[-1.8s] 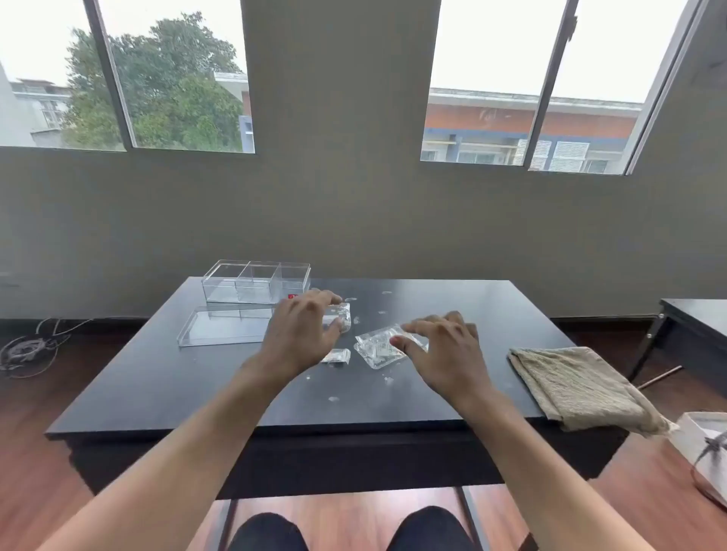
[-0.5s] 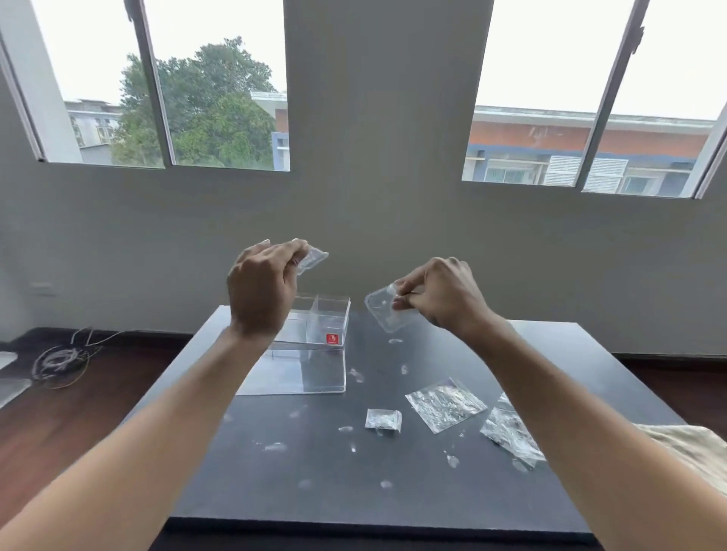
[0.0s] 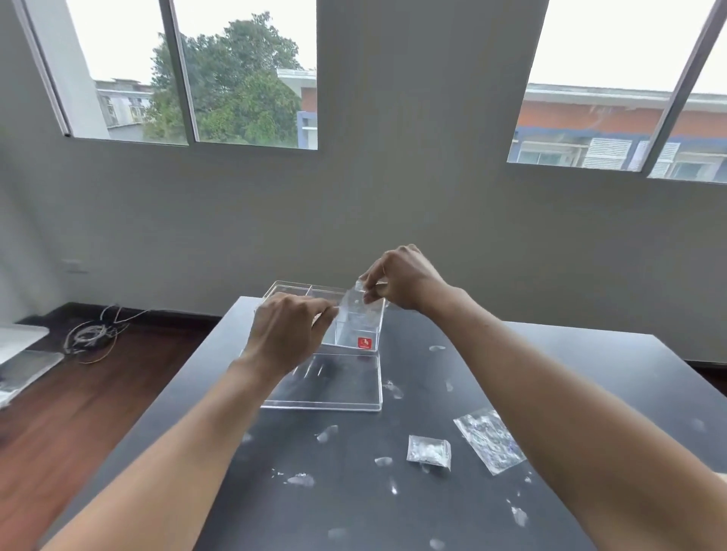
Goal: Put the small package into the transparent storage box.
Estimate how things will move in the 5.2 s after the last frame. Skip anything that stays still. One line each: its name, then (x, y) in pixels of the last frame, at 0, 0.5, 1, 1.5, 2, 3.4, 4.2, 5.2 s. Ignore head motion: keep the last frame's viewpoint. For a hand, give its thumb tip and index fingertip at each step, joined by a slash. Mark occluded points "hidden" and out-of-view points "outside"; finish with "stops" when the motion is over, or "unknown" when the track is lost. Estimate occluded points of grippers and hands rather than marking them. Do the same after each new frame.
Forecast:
small clear packet: (354, 309) (355, 327) (360, 331) stops
small folded packet: (429, 452) (429, 452) (429, 452) (434, 452) (429, 435) hidden hidden hidden
flat clear packet: (491, 440) (491, 440) (491, 440) (504, 447) (487, 418) (302, 327) hidden (315, 324)
flat clear packet: (600, 493) (600, 493) (600, 493) (600, 493) (600, 493) (600, 493) (600, 493) (602, 471)
crinkled clear packet: hidden hidden hidden hidden hidden hidden (638, 499) (643, 484)
left hand: (333, 308)/(320, 321) (328, 308)/(311, 339) (339, 309)/(334, 315) (447, 459)/(440, 438) (436, 440)/(432, 425) (269, 317)/(283, 320) (375, 328)/(375, 315) (583, 457)/(559, 447)
right hand: (366, 297)/(363, 293) (363, 317)/(355, 317) (399, 306)/(376, 301) (476, 435)/(508, 423) (508, 414)/(493, 408) (310, 307)/(338, 330) (445, 307)/(446, 339) (643, 510)/(630, 436)

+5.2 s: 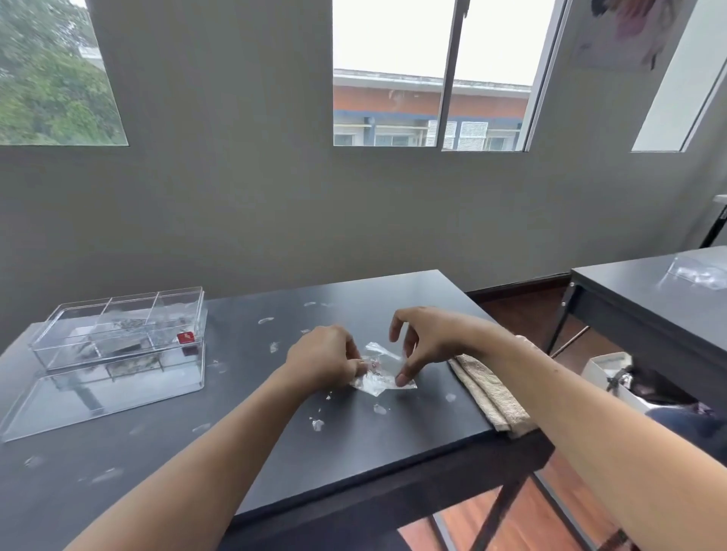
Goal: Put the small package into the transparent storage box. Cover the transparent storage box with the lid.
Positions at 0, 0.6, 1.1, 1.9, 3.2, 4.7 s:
clear plastic lid: (108, 392) (108, 392) (108, 392) (108, 392) (108, 392) (60, 298)
flat clear packet: (373, 370) (348, 359) (211, 297) (62, 315) hidden (34, 329)
crinkled clear packet: (391, 368) (369, 348) (283, 291) (121, 307) (98, 310) (98, 310)
left hand: (369, 366)/(353, 365) (352, 336)/(345, 335) (198, 286)/(193, 284) (55, 316)/(49, 309) (83, 320)/(78, 357) (20, 313)/(8, 292)
right hand: (399, 386)/(396, 341) (384, 344)/(392, 339) (305, 282)/(310, 274) (169, 313)/(173, 314) (146, 306)/(179, 325) (122, 282)/(134, 289)

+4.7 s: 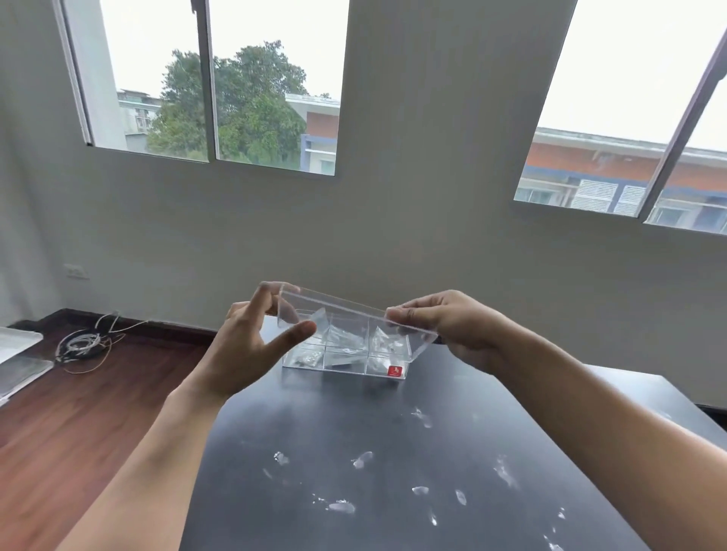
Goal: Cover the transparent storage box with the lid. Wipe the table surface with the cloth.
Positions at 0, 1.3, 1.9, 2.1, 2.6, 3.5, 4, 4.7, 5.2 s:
clear plastic lid: (354, 324) (346, 326) (347, 329) (339, 331) (328, 331) stops
transparent storage box: (346, 349) (344, 352) (345, 353) (337, 355) (326, 355) stops
beige cloth: outside outside outside outside outside outside outside outside (626, 548)
left hand: (308, 323)/(297, 300) (296, 316)/(297, 308) (297, 321)/(296, 316) (287, 318)/(290, 313) (276, 322)/(278, 315) (558, 404)/(548, 386) outside outside (501, 410)/(484, 427)
right hand: (387, 317)/(387, 323) (372, 364)/(368, 310) (381, 367)/(370, 316) (369, 369)/(364, 316) (350, 367)/(350, 312) (619, 392)/(604, 357) outside outside (559, 435)/(567, 431)

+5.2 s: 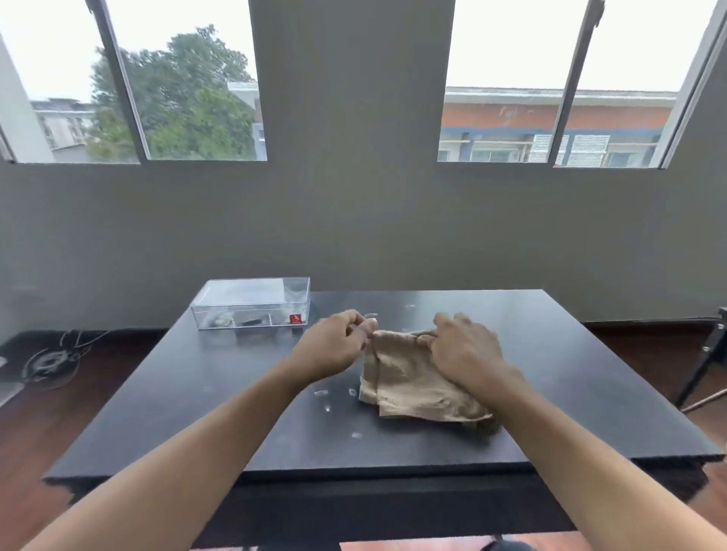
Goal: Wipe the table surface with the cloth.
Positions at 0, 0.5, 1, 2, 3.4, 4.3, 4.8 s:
beige cloth: (420, 379) (388, 337) (377, 348) (352, 395) (275, 400) (437, 395) (546, 400)
left hand: (374, 322)/(366, 338) (255, 354)/(268, 348) (242, 363)/(259, 349) (225, 371)/(243, 356) (165, 383)/(189, 369) (362, 384)/(364, 361) (360, 387)/(366, 358)
right hand: (425, 335)/(436, 332) (369, 334)/(363, 317) (352, 347)/(353, 326) (322, 397)/(327, 362) (227, 407)/(244, 367) (402, 387)/(413, 354) (505, 380)/(521, 356)

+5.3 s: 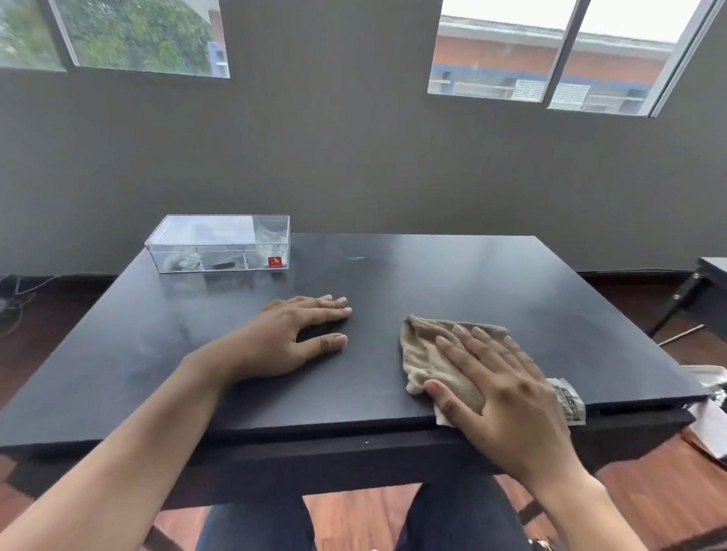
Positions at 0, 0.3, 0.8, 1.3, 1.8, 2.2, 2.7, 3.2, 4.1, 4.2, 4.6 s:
beige cloth: (466, 368) (393, 386) (469, 387) (615, 373) (432, 375) (439, 255) (438, 350) (446, 280) (503, 247) (483, 255) (512, 351)
left hand: (342, 338)/(352, 308) (343, 336)/(352, 306) (344, 335)/(352, 308) (342, 333)/(350, 308) (301, 311)/(308, 308) (293, 309)/(302, 302) (293, 311)/(303, 298) (309, 302)/(312, 292) (375, 318)/(379, 290) (376, 318)/(380, 290) (323, 336)/(324, 304)
right hand: (434, 383)/(441, 342) (338, 409)/(355, 360) (420, 412)/(430, 373) (597, 382)/(589, 363) (393, 378)/(390, 359) (408, 247)/(415, 238) (430, 347)/(395, 331) (410, 273)/(413, 255) (472, 236)/(481, 229) (453, 249)/(455, 236) (505, 367)/(481, 321)

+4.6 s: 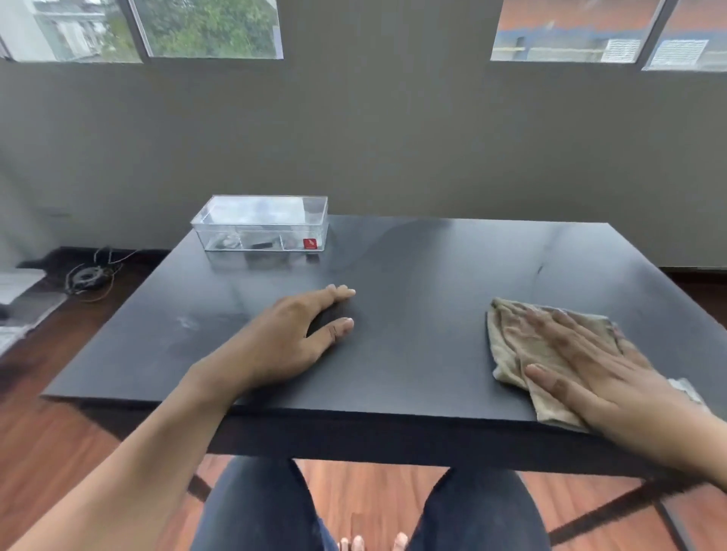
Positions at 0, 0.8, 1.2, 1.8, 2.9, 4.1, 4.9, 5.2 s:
beige cloth: (559, 357) (202, 333) (369, 338) (343, 346) (391, 332) (408, 247) (722, 360) (630, 270)
left hand: (347, 321)/(352, 289) (112, 299)/(135, 283) (186, 324)/(192, 300) (294, 307)/(306, 284) (304, 319)/(309, 294) (340, 299)/(340, 285) (492, 302)/(491, 271) (489, 302)/(490, 268)
right hand: (547, 375)/(525, 319) (152, 330)/(187, 292) (329, 334)/(349, 294) (302, 345)/(321, 304) (346, 337)/(365, 292) (381, 247)/(390, 226) (675, 346)/(692, 322) (601, 260)/(612, 245)

